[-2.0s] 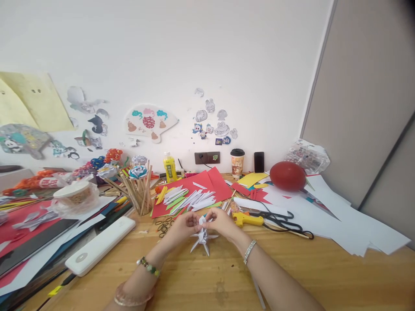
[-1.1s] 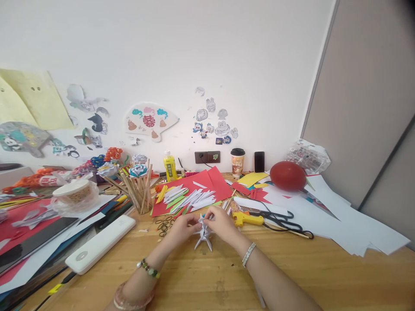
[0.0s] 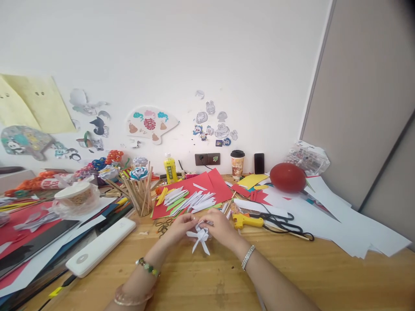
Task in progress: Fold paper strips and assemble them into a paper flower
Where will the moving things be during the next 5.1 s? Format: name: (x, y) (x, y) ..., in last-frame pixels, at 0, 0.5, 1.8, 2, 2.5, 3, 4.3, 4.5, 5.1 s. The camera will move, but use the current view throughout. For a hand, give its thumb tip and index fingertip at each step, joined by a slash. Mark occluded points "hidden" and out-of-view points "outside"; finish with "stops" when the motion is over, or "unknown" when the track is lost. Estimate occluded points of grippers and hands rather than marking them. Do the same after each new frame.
white folded paper flower: (201, 237) (200, 238) (198, 234) (197, 227) (203, 224) (205, 223) (205, 225) stops
left hand: (202, 219)/(197, 224) (202, 220)/(196, 226) (198, 216)/(193, 222) (196, 212)/(192, 217) (198, 214)/(198, 216) (203, 217)/(203, 213) (201, 219)/(202, 215) (200, 219)/(201, 217) (204, 219)/(202, 219)
right hand: (200, 224)/(196, 226) (201, 224)/(193, 224) (201, 220)/(193, 230) (202, 219)/(193, 222) (205, 215)/(202, 209) (205, 214)/(202, 213) (203, 218)/(205, 217) stops

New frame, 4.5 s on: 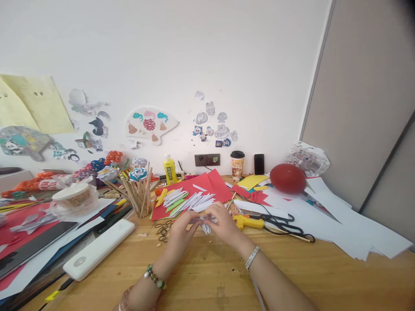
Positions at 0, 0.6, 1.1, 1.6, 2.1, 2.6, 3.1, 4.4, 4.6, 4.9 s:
white folded paper flower: (206, 225) (207, 228) (204, 226) (205, 225) (205, 232) (206, 239) (206, 240) (202, 235) stops
left hand: (200, 220)/(201, 219) (204, 221)/(202, 221) (201, 219)/(201, 217) (200, 219)/(200, 218) (203, 223)/(199, 222) (207, 229)/(202, 226) (205, 229)/(202, 227) (205, 220)/(201, 224) stops
right hand: (204, 220)/(205, 221) (205, 219)/(204, 220) (203, 218)/(203, 218) (202, 219)/(203, 220) (203, 222)/(205, 220) (205, 228)/(206, 224) (204, 231)/(205, 225) (204, 226)/(199, 229) (205, 226)/(200, 225) (207, 224)/(205, 230)

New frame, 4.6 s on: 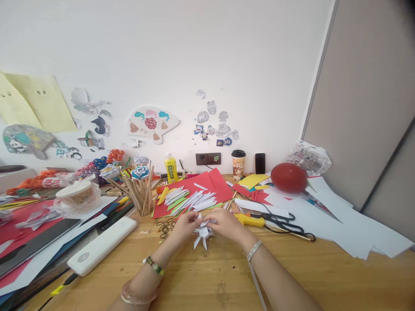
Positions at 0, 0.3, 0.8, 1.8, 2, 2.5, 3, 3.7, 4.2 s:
white folded paper flower: (203, 233) (204, 233) (203, 232) (200, 235) (200, 234) (199, 235) (197, 224) (203, 222) (206, 224)
left hand: (206, 219)/(202, 222) (207, 218)/(203, 221) (206, 217)/(202, 221) (204, 217)/(199, 221) (203, 217)/(198, 221) (202, 216)/(198, 221) (197, 209)/(194, 215) (204, 227)/(205, 211) (204, 231)/(208, 214)
right hand: (206, 224)/(201, 223) (207, 222)/(206, 229) (207, 224)/(207, 231) (203, 226)/(201, 232) (203, 225)/(204, 234) (200, 229)/(204, 238) (207, 213)/(201, 213) (205, 225)/(202, 206) (205, 221)/(202, 206)

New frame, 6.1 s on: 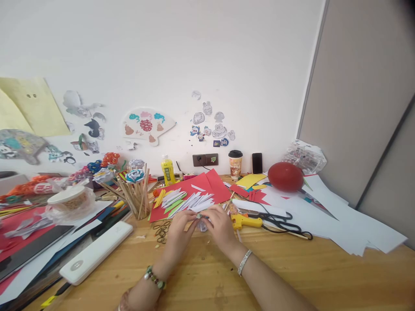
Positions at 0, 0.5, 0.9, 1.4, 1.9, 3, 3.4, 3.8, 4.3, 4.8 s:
white folded paper flower: (202, 224) (201, 222) (201, 222) (201, 222) (201, 223) (203, 227) (202, 234) (203, 242) stops
left hand: (197, 219)/(197, 219) (195, 221)/(198, 222) (194, 223)/(198, 223) (194, 223)/(198, 226) (194, 224)/(198, 225) (198, 223)/(198, 227) (202, 227)/(198, 225) (206, 233)/(200, 231) (205, 234)/(202, 231) (206, 233)/(200, 234)
right hand: (203, 217)/(199, 215) (204, 217)/(199, 214) (202, 217)/(197, 215) (202, 217)/(198, 217) (203, 218)/(196, 216) (200, 223)/(201, 224) (201, 226)/(204, 225) (202, 234)/(206, 230) (204, 230)/(207, 229) (205, 232)/(206, 230)

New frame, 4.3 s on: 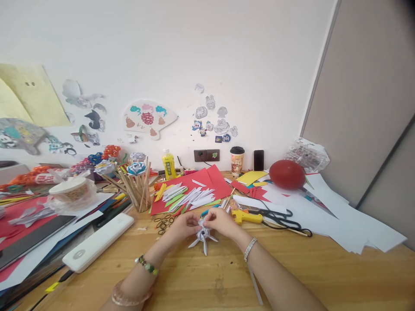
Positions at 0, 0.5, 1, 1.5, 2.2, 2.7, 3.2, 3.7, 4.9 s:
white folded paper flower: (203, 234) (203, 235) (199, 230) (197, 229) (196, 228) (193, 226) (195, 221) (196, 218) (205, 216)
left hand: (205, 228)/(202, 225) (206, 227)/(200, 228) (198, 212)/(200, 215) (201, 214)/(195, 218) (198, 209)/(193, 215) (193, 207)/(191, 213) (192, 205)/(191, 210) (190, 204)/(190, 207) (200, 214)/(202, 208)
right hand: (204, 225)/(207, 223) (205, 226)/(207, 224) (202, 221)/(200, 221) (199, 219)/(196, 221) (196, 216)/(194, 226) (196, 220)/(192, 226) (194, 224)/(190, 215) (202, 211)/(200, 202) (205, 207)/(202, 206)

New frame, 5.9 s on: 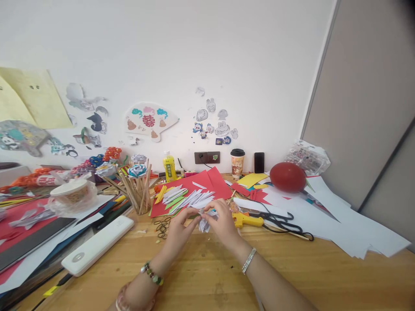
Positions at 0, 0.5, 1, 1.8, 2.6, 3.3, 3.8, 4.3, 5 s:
white folded paper flower: (204, 223) (204, 224) (204, 228) (202, 233) (203, 241) (204, 239) (203, 236) stops
left hand: (200, 217)/(199, 214) (200, 217)/(200, 214) (202, 219)/(202, 217) (203, 222)/(198, 222) (205, 232)/(199, 230) (204, 228)/(198, 226) (201, 225)/(195, 227) (202, 228)/(199, 228) (203, 222)/(197, 224)
right hand: (203, 213)/(204, 212) (203, 214)/(204, 213) (203, 218)/(204, 214) (203, 222)/(206, 220) (199, 230)/(203, 225) (202, 229)/(203, 224) (201, 224)/(203, 222) (204, 225)/(202, 226) (202, 224)/(200, 224)

